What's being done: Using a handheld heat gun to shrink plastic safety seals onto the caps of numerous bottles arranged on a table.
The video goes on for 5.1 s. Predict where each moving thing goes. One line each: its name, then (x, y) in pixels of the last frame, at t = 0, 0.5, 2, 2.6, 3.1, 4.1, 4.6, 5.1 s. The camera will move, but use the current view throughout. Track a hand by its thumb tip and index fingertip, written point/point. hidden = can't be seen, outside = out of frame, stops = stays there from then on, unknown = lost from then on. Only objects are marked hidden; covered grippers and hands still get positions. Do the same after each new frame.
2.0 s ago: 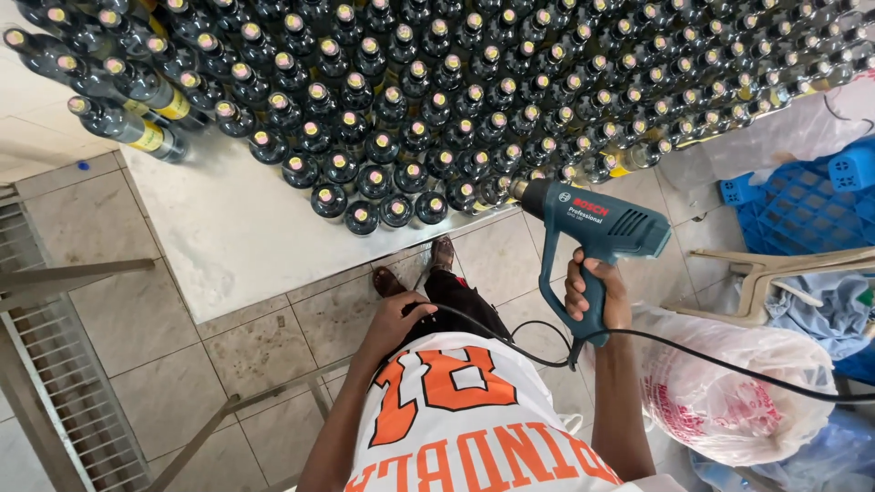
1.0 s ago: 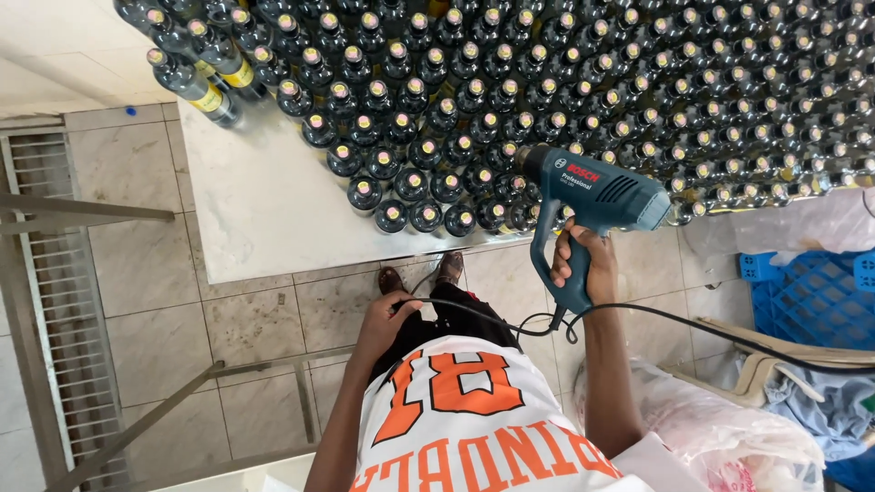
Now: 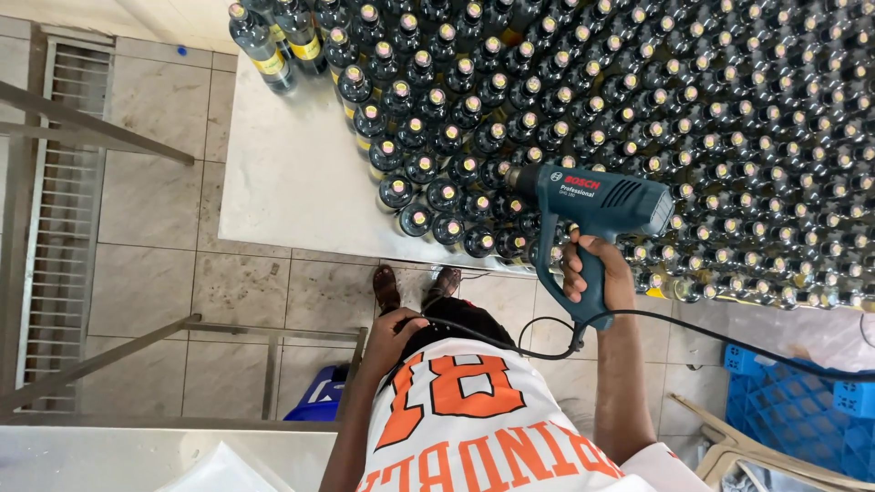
teal Bosch heat gun with cord: (592, 208) (578, 162) (459, 128) (501, 162) (637, 366) (617, 358) (604, 317) (596, 278)
left hand: (424, 314)/(427, 321) (405, 312)/(407, 317) (360, 326)/(366, 331) (366, 327)/(371, 335) (450, 343)/(446, 348) (505, 394)/(497, 391) (486, 374)/(478, 372) (467, 352)/(460, 355)
right hand: (581, 243)/(572, 236) (564, 197)/(558, 192) (455, 167)/(446, 164) (495, 207)/(485, 201) (608, 400)/(601, 382) (601, 394)/(593, 383) (581, 350)/(577, 343) (572, 313)/(568, 309)

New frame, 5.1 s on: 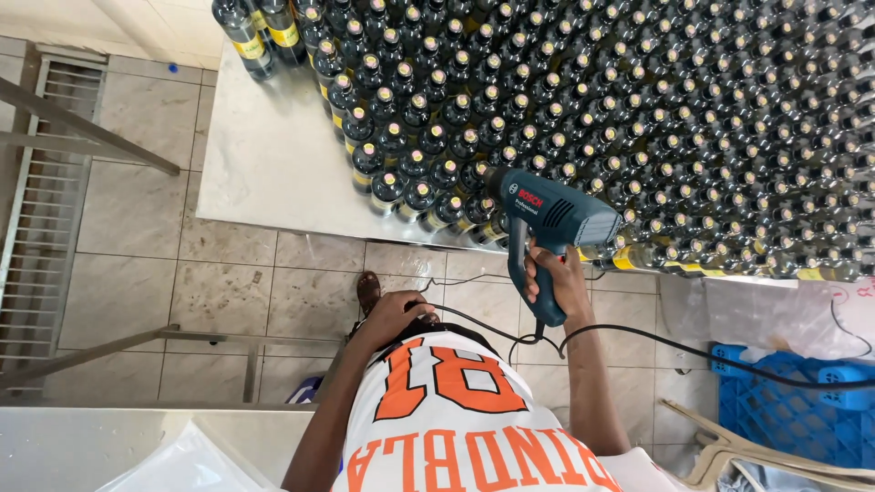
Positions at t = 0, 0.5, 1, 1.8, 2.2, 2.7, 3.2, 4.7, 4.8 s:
teal Bosch heat gun with cord: (551, 215) (517, 201) (472, 180) (400, 128) (484, 145) (521, 183) (491, 139) (491, 116) (497, 117)
left hand: (435, 305)/(430, 313) (418, 297)/(415, 305) (390, 291)/(391, 299) (344, 281)/(347, 290) (350, 277)/(353, 290) (383, 269)/(382, 282) (376, 267)/(378, 279) (402, 108)/(382, 70) (415, 110)/(401, 71)
right hand: (531, 250)/(528, 248) (501, 240)/(498, 234) (458, 219)/(456, 217) (389, 170)/(385, 170) (463, 185)/(461, 183) (505, 218)/(500, 215) (474, 177)/(471, 174) (479, 153)/(473, 152) (484, 155)/(478, 153)

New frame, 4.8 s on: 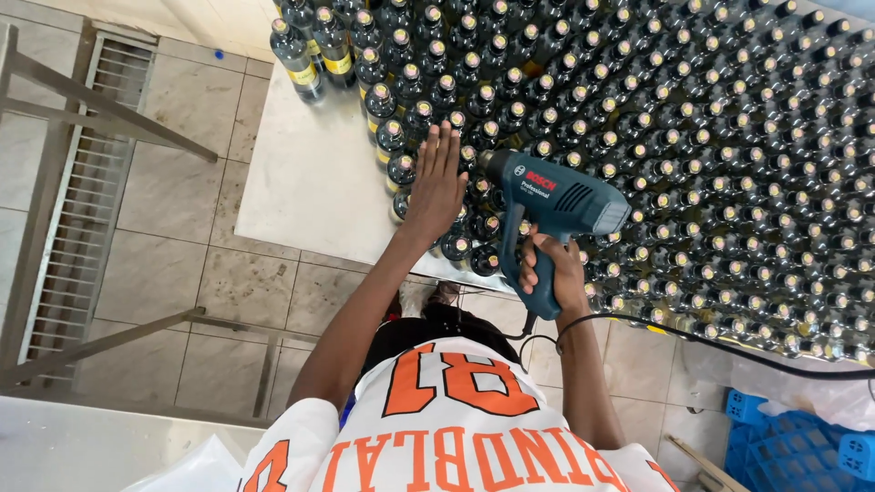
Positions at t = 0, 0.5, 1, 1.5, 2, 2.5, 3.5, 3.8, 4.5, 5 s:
teal Bosch heat gun with cord: (554, 201) (577, 213) (620, 316) (606, 368) (568, 331) (533, 306) (474, 251) (512, 242) (794, 417) (639, 300)
left hand: (466, 170)/(458, 131) (406, 181)/(350, 147) (488, 351)/(508, 355) (473, 396)/(480, 405) (447, 353)/(450, 356) (429, 337)/(436, 338) (397, 316)/(406, 315) (399, 321)/(406, 319) (411, 211)/(419, 194) (419, 210)/(425, 194)
right hand: (535, 238)/(528, 232) (555, 250)/(549, 243) (597, 351)/(590, 339) (591, 397)/(580, 387) (549, 364)/(543, 355) (517, 342)/(512, 335) (458, 287)/(452, 282) (493, 284)/(486, 276) (731, 437)/(725, 415) (614, 332)/(606, 321)

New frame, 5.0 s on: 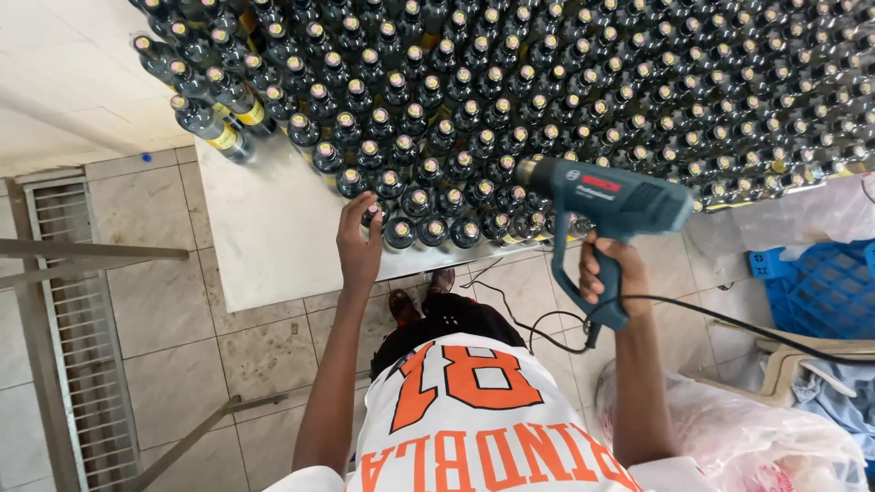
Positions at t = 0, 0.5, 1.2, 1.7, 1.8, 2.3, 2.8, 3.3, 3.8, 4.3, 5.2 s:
teal Bosch heat gun with cord: (608, 205) (612, 192) (603, 192) (592, 186) (587, 185) (567, 185) (593, 182) (602, 192) (563, 178) (569, 177) (543, 136)
left hand: (378, 214)/(377, 197) (469, 151)/(471, 140) (466, 153)/(471, 148) (467, 153)/(468, 141) (467, 152)/(470, 136) (457, 115)/(467, 110) (454, 162)/(462, 153) (455, 122)/(469, 108) (455, 150)/(464, 115) (459, 161)/(429, 122) (419, 118)/(390, 83)
right hand: (600, 244)/(589, 237) (601, 229)/(590, 224) (592, 225)/(583, 220) (584, 220)/(574, 215) (578, 218)/(569, 215) (556, 217)/(548, 215) (580, 216)/(571, 214) (589, 225)/(580, 221) (553, 213)/(544, 210) (561, 213)/(551, 210) (535, 172)/(525, 171)

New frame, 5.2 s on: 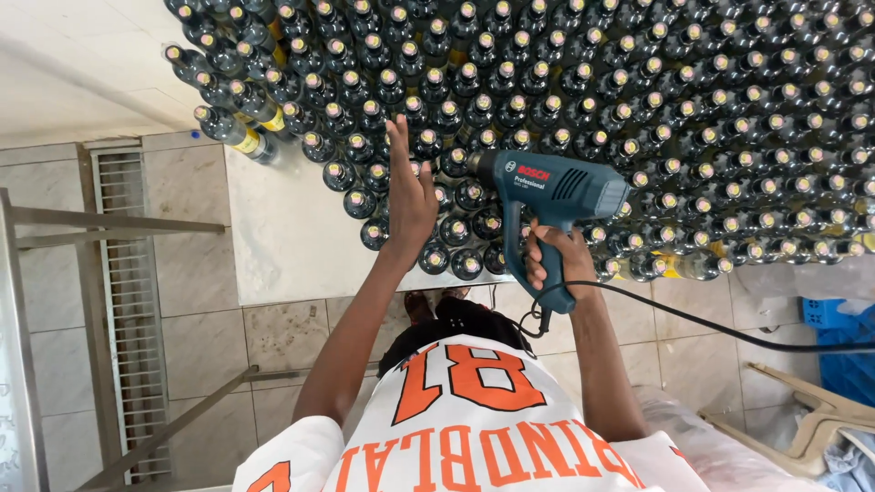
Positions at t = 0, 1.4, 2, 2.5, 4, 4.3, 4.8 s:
teal Bosch heat gun with cord: (551, 193) (574, 174) (571, 166) (588, 162) (598, 176) (576, 145) (563, 120)
left hand: (423, 160)/(395, 124) (473, 184)/(467, 148) (437, 173)/(404, 134) (493, 152)/(484, 107) (435, 263)/(457, 261) (397, 248)/(420, 248) (406, 162)/(423, 143)
right hand: (537, 230)/(528, 226) (556, 213)/(547, 212) (550, 201)/(544, 201) (570, 201)/(561, 198) (575, 206)/(568, 201) (554, 171)/(548, 168) (549, 153)/(542, 151)

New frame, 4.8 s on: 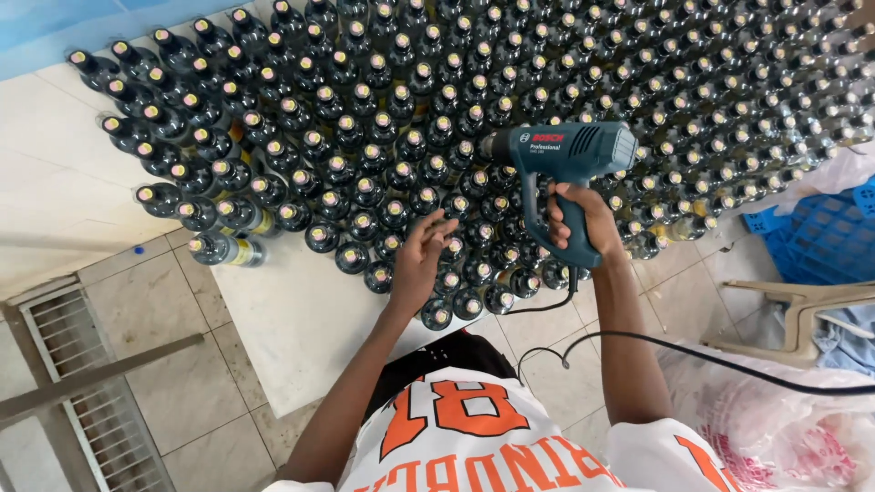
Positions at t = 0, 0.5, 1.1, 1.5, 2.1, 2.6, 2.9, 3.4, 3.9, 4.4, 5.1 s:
teal Bosch heat gun with cord: (562, 156) (634, 150) (534, 125) (330, 138) (214, 170) (210, 160) (187, 169) (305, 120) outside outside outside
left hand: (437, 236)/(444, 213) (471, 187)/(474, 170) (514, 323)/(540, 354) (445, 362)/(463, 354) (196, 307)/(204, 288) (139, 219)/(106, 190) (136, 222)/(102, 195) (279, 299)/(311, 278) (393, 343)/(402, 354) (450, 321)/(463, 331) (488, 290)/(504, 290)
right hand: (559, 187)/(550, 186) (629, 188)/(613, 187) (581, 169)/(568, 168) (356, 172)/(343, 180) (234, 202)/(231, 203) (228, 194)/(223, 197) (205, 206)/(202, 208) (325, 157)/(313, 155) (638, 23)/(591, 46) outside outside

